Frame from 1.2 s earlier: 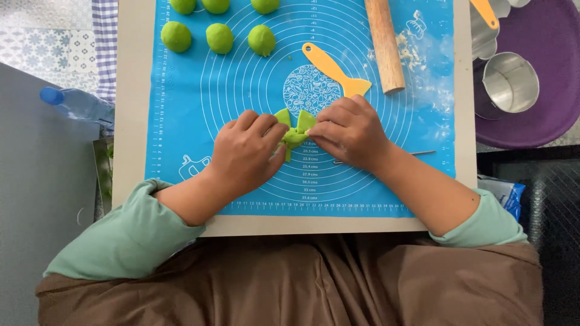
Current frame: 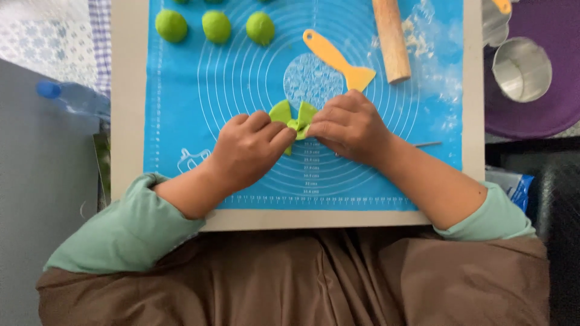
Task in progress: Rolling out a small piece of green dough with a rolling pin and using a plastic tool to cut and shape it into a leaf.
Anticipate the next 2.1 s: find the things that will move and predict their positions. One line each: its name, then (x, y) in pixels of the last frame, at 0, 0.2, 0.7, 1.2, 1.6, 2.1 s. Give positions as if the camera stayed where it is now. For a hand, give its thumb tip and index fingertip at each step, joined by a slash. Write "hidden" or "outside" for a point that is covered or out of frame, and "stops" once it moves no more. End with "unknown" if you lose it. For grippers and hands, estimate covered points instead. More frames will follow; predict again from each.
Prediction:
left hand: (287, 131)/(284, 135) (287, 139)/(286, 138) (288, 139)/(286, 137) (288, 137)/(290, 133) (292, 145)/(293, 137) (294, 152)/(295, 139)
right hand: (308, 128)/(307, 131) (309, 125)/(310, 130) (309, 125)/(308, 125) (309, 130)/(301, 124) (308, 127)/(304, 125) (311, 135)/(296, 125)

